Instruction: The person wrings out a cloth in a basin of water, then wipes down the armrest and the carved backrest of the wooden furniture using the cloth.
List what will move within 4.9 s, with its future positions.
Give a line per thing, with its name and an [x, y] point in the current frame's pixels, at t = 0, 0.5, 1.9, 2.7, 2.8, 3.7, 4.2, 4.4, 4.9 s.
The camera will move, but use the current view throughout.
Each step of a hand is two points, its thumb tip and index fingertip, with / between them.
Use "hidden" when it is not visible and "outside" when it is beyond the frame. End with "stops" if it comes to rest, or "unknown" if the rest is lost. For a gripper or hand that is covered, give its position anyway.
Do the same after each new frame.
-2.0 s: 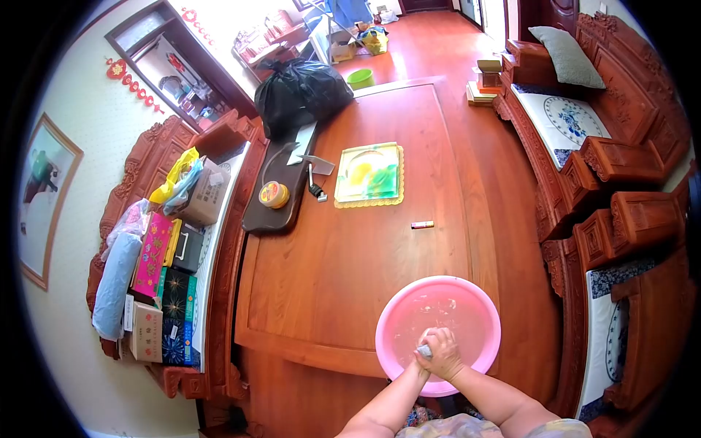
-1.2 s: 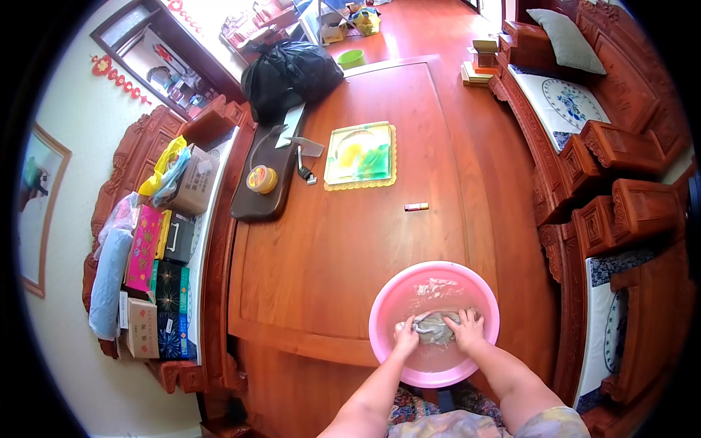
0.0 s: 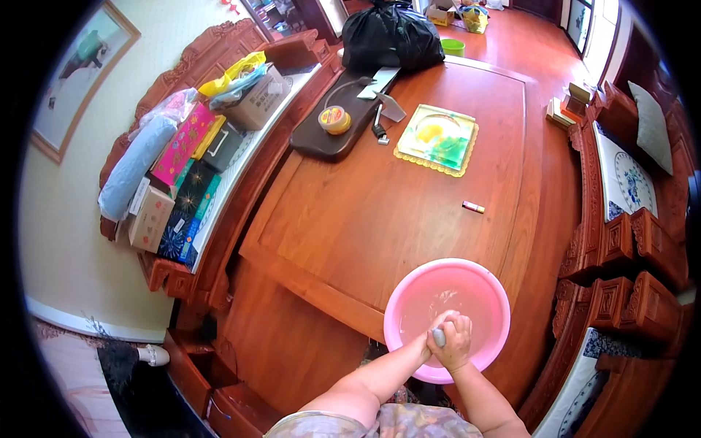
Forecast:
light grey cloth: [439, 337] [455, 331] [457, 320] [460, 329] [461, 321] [459, 319] [464, 327] [464, 332] [459, 329]
left hand: [455, 313]/[469, 321] [454, 309]/[463, 315] [439, 312]/[454, 302] [457, 323]/[473, 326] [466, 333]/[472, 319] [463, 323]/[464, 330] [459, 327]/[471, 334] [466, 334]/[473, 348] [457, 345]/[451, 326]
right hand: [431, 333]/[442, 329] [461, 311]/[460, 316] [464, 338]/[466, 326] [477, 312]/[470, 303] [479, 309]/[470, 301] [477, 314]/[471, 313] [489, 315]/[471, 310] [484, 309]/[473, 301] [459, 312]/[467, 307]

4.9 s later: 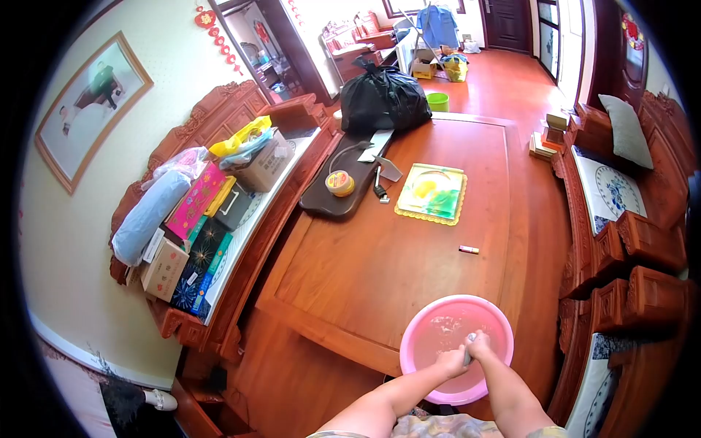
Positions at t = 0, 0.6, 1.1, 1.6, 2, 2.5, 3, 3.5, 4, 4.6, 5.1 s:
light grey cloth: [468, 353] [462, 349] [471, 351] [465, 353] [465, 355] [463, 345] [471, 353] [473, 358] [475, 358] [467, 356] [427, 372]
left hand: [467, 365]/[460, 351] [467, 352]/[466, 361] [467, 346]/[478, 360] [475, 362]/[467, 367] [474, 366]/[463, 369] [461, 358]/[460, 355] [474, 370]/[470, 363] [458, 369]/[460, 353] [458, 368]/[464, 348] [460, 374]/[454, 364] [421, 387]/[420, 365]
right hand: [465, 339]/[472, 334] [477, 333]/[474, 328] [480, 325]/[475, 322] [469, 327]/[468, 330] [469, 331]/[473, 333] [474, 349]/[481, 324] [481, 348]/[478, 337] [477, 367]/[481, 356] [476, 371]/[478, 358] [477, 364]/[477, 338] [431, 360]/[437, 349]

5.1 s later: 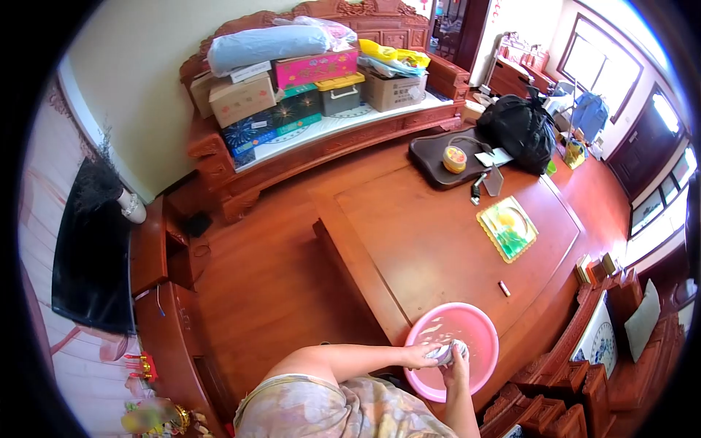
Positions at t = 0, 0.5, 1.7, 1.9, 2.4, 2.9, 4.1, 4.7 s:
light grey cloth: [445, 354] [327, 285] [248, 177] [251, 166] [248, 107] [276, 108] [398, 80] [433, 63]
left hand: [435, 362]/[444, 344] [312, 287]/[323, 284] [238, 173]/[240, 176] [242, 162]/[248, 162] [239, 104]/[250, 106] [274, 103]/[279, 103] [397, 72]/[409, 71] [429, 61]/[435, 57]
right hand: [456, 346]/[460, 341] [342, 277]/[343, 266] [247, 174]/[254, 169] [249, 155]/[252, 155] [248, 107]/[249, 116] [276, 105]/[280, 109] [405, 87]/[401, 88] [440, 65]/[440, 67]

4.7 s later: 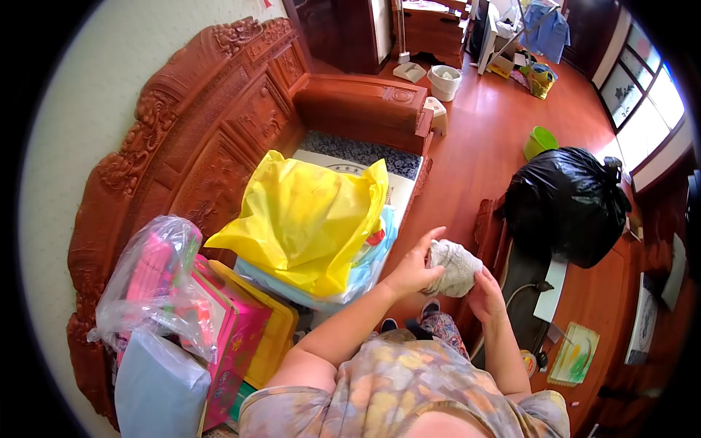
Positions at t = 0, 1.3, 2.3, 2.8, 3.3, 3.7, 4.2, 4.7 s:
light grey cloth: [452, 268] [442, 129] [387, 75] [389, 98] [381, 108] [365, 124] [345, 110] [338, 111]
left hand: [440, 269]/[444, 230] [428, 119]/[429, 121] [382, 80]/[379, 88] [381, 95]/[379, 103] [374, 105]/[375, 113] [359, 121]/[358, 130] [336, 119]/[333, 114] [335, 111]/[334, 111]
right hand: [478, 270]/[470, 258] [459, 127]/[451, 111] [377, 58]/[370, 56] outside outside/[388, 0] [344, 88]/[348, 91] [332, 88]/[326, 102] unknown

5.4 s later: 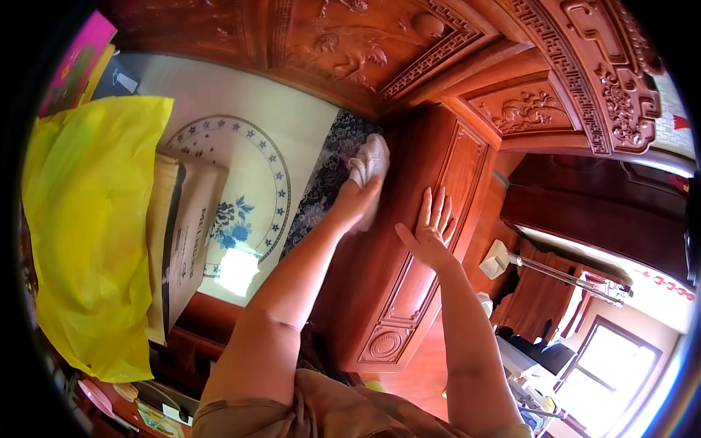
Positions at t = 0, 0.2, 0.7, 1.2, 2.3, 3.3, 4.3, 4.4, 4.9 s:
light grey cloth: [370, 170] [398, 152] [399, 146] [397, 127] [364, 189] [384, 148] [393, 134] [387, 150] [378, 188]
left hand: [380, 177]/[372, 162] [409, 163]/[396, 149] [404, 163]/[393, 151] [404, 129]/[396, 125] [367, 195]/[363, 190] [391, 149]/[383, 146] [401, 141]/[388, 139] [392, 159]/[379, 157] [384, 200]/[378, 192]

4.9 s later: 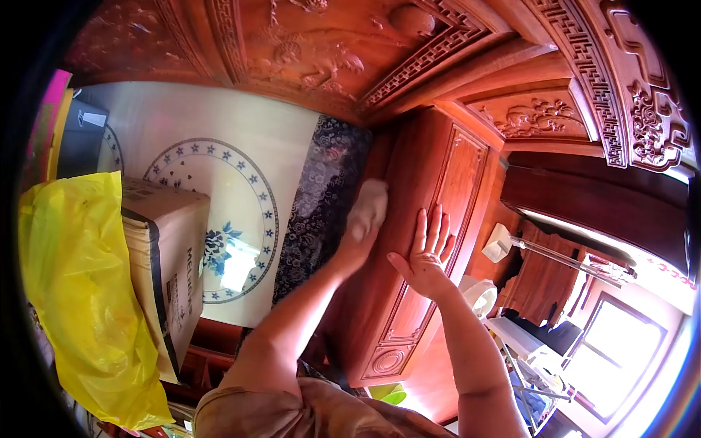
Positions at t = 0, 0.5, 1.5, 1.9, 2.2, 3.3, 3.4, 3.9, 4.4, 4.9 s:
light grey cloth: [368, 208] [378, 189] [369, 230] [362, 250] [383, 175] [367, 201] [355, 242] [367, 167] [344, 224] [363, 169]
left hand: [375, 223]/[368, 210] [383, 211]/[373, 191] [373, 254]/[368, 231] [370, 272]/[362, 246] [390, 196]/[376, 176] [368, 218]/[360, 202] [356, 257]/[349, 240] [372, 179]/[363, 172] [350, 235]/[336, 230] [364, 184]/[358, 179]

